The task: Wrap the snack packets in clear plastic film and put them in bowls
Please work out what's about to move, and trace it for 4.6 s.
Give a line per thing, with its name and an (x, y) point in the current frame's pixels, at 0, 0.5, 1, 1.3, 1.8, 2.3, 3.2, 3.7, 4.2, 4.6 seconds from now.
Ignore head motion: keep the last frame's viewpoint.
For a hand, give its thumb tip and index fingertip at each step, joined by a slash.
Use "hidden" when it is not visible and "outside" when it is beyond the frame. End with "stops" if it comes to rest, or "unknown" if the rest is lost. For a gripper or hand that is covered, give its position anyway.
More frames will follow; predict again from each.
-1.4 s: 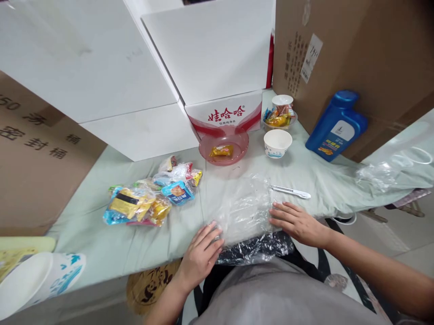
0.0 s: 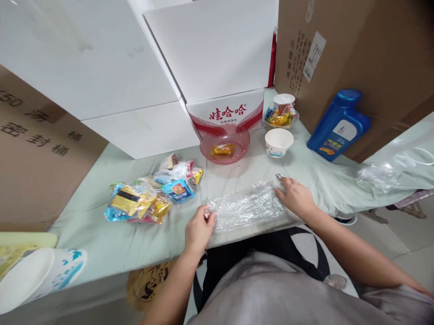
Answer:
clear plastic film sheet: (245, 206) (234, 209) (242, 207) (243, 213) (243, 207) (242, 207) (254, 204) (254, 208) (252, 200) (253, 198)
left hand: (212, 214)/(209, 208) (198, 208)/(195, 202) (231, 228)/(224, 204) (220, 242)/(223, 231) (208, 214)/(209, 211) (228, 217)/(226, 201) (256, 245)/(266, 234) (250, 237)/(259, 228) (242, 225)/(245, 217) (245, 202)/(250, 202)
right hand: (276, 188)/(278, 179) (252, 219)/(248, 196) (263, 220)/(259, 194) (281, 226)/(273, 220) (277, 196)/(273, 196) (257, 214)/(254, 196) (280, 226)/(272, 228) (238, 193)/(239, 190) (242, 180)/(245, 181) (251, 173)/(251, 172)

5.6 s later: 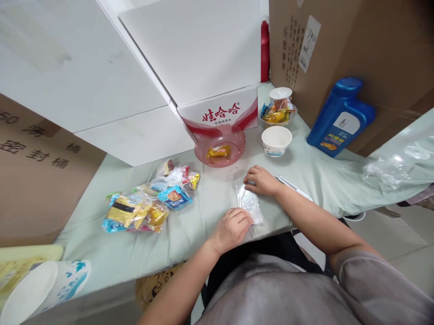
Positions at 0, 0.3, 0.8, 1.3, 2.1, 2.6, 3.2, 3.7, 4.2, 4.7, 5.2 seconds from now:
clear plastic film sheet: (249, 201) (248, 190) (242, 191) (239, 192) hidden hidden hidden hidden hidden hidden hidden
clear plastic film sheet: hidden hidden hidden hidden hidden hidden (203, 171) (247, 208) (247, 210) (235, 214) (230, 208)
red and white snack packet: (181, 176) (181, 176) (181, 176) (181, 176) (181, 176) (181, 176) (205, 170) (248, 206) (249, 207) (238, 211) (237, 207)
white utility knife: (294, 188) (294, 188) (294, 188) (294, 188) (294, 188) (286, 185) (288, 189) (263, 202) (284, 192) (301, 205) (301, 205)
left hand: (249, 222)/(254, 222) (240, 185)/(245, 183) (231, 183)/(233, 179) (234, 205)/(234, 198) (232, 209)/(234, 201) (231, 206)/(233, 198) (203, 182)/(204, 170) (244, 212)/(238, 193) (240, 208)/(240, 204) (234, 204)/(233, 199) (222, 198)/(218, 201)
right hand: (245, 187)/(244, 183) (249, 184)/(245, 182) (247, 192)/(247, 192) (245, 195)/(242, 194) (267, 143)/(274, 145) (284, 189)/(284, 184) (287, 189)/(285, 188) (265, 201)/(260, 192) (284, 192)/(283, 191) (243, 212)/(236, 202) (257, 201)/(253, 192)

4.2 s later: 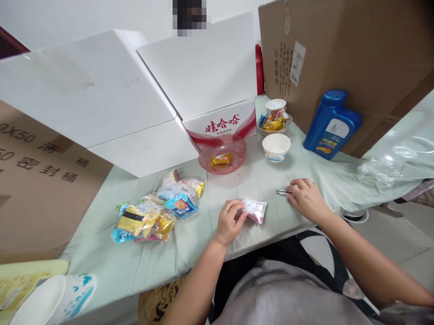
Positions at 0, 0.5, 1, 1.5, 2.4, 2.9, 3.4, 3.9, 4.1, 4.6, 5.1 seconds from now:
clear plastic film sheet: (254, 209) (242, 214) (237, 209) (241, 198) (251, 225) (255, 231) (247, 230) (246, 225) (246, 225) (246, 225) (252, 224)
red and white snack packet: (254, 210) (243, 214) (243, 210) (243, 204) (247, 210) (247, 210) (247, 210) (240, 204) (219, 178) (225, 167) (225, 167)
white utility knife: (286, 192) (303, 200) stops
left hand: (245, 212)/(245, 208) (239, 208)/(237, 204) (227, 203)/(223, 206) (219, 201)/(216, 201) (237, 246)/(245, 245) (244, 231)/(244, 226) (232, 218)/(216, 201) (237, 210)/(241, 197) (221, 182)/(219, 174) (243, 204)/(244, 197) (246, 225)/(244, 204)
right hand: (286, 194)/(285, 194) (248, 216)/(240, 207) (261, 203)/(257, 195) (277, 189)/(274, 189) (275, 228)/(279, 233) (274, 211)/(266, 204) (263, 205)/(264, 189) (264, 205)/(264, 190) (264, 204)/(264, 189) (264, 204)/(265, 189) (259, 205)/(257, 192)

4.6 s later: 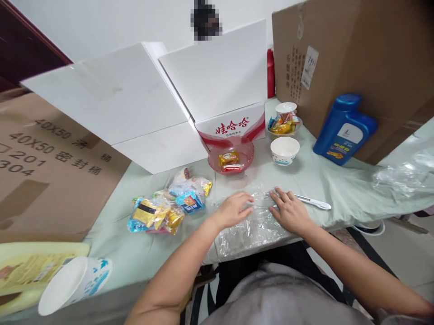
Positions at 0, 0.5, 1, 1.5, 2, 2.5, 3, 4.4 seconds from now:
clear plastic film sheet: (252, 226) (256, 224) (254, 216) (250, 217) (250, 218) (246, 212) (244, 212) (249, 217)
left hand: (249, 205)/(250, 199) (251, 227)/(250, 205) (245, 229)/(242, 201) (237, 227)/(233, 203) (221, 253)/(225, 256) (215, 210)/(211, 209) (217, 211)/(214, 205) (218, 216)/(220, 215)
right hand: (270, 207)/(271, 192) (264, 207)/(263, 194) (266, 199)/(271, 181) (264, 214)/(264, 183) (296, 234)/(297, 236) (277, 195)/(276, 195) (274, 197)/(275, 194) (281, 203)/(281, 204)

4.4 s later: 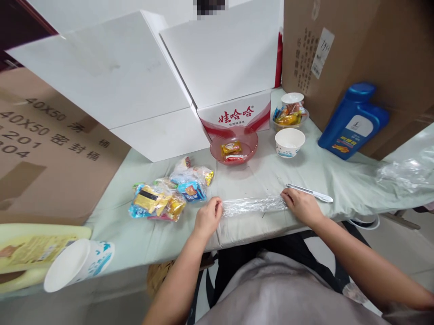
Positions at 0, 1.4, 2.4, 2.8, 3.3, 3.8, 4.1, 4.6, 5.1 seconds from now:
clear plastic film sheet: (253, 206) (256, 207) (256, 213) (252, 205) (252, 204) (254, 202) (250, 201) (289, 145) hidden
left hand: (220, 206)/(221, 204) (271, 244)/(276, 227) (250, 217)/(252, 215) (249, 218)/(252, 216) (246, 223)/(254, 224) (253, 221)/(256, 209) (250, 220)/(253, 208) (251, 221)/(254, 216) (196, 195)/(199, 179)
right hand: (283, 194)/(283, 196) (260, 187)/(258, 196) (245, 187)/(240, 187) (269, 227)/(259, 217) (253, 198)/(251, 197) (257, 187)/(256, 185) (257, 207)/(251, 205) (290, 147)/(284, 143) (301, 194)/(297, 188)

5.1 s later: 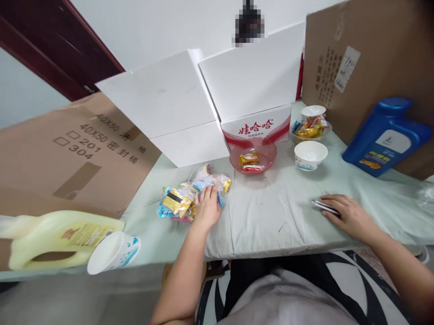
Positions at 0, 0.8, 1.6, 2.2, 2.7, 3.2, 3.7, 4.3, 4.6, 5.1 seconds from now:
clear plastic film sheet: hidden (277, 221) (261, 215) (280, 223) (279, 239) (273, 229) (286, 221) (276, 227) (269, 228) (270, 221)
blue snack packet: (213, 195) (278, 221) (279, 218) (283, 217) (281, 218) (278, 206) (275, 148) (257, 155) stops
white utility knife: (328, 209) (289, 223) (339, 208) stops
left hand: (214, 201)/(218, 186) (268, 233)/(268, 230) (238, 213)/(236, 210) (276, 256)/(283, 239) (266, 247)/(271, 240) (270, 251)/(260, 214) (270, 255)/(260, 216) (260, 233)/(254, 211) (247, 211)/(245, 198) (243, 240)/(246, 230)
right hand: (322, 210)/(318, 203) (289, 226)/(281, 215) (293, 211)/(290, 210) (310, 239)/(308, 241) (298, 214)/(288, 205) (283, 214)/(276, 200) (277, 143)/(275, 145) (286, 213)/(281, 203) (283, 222)/(283, 193) (310, 231)/(299, 208)

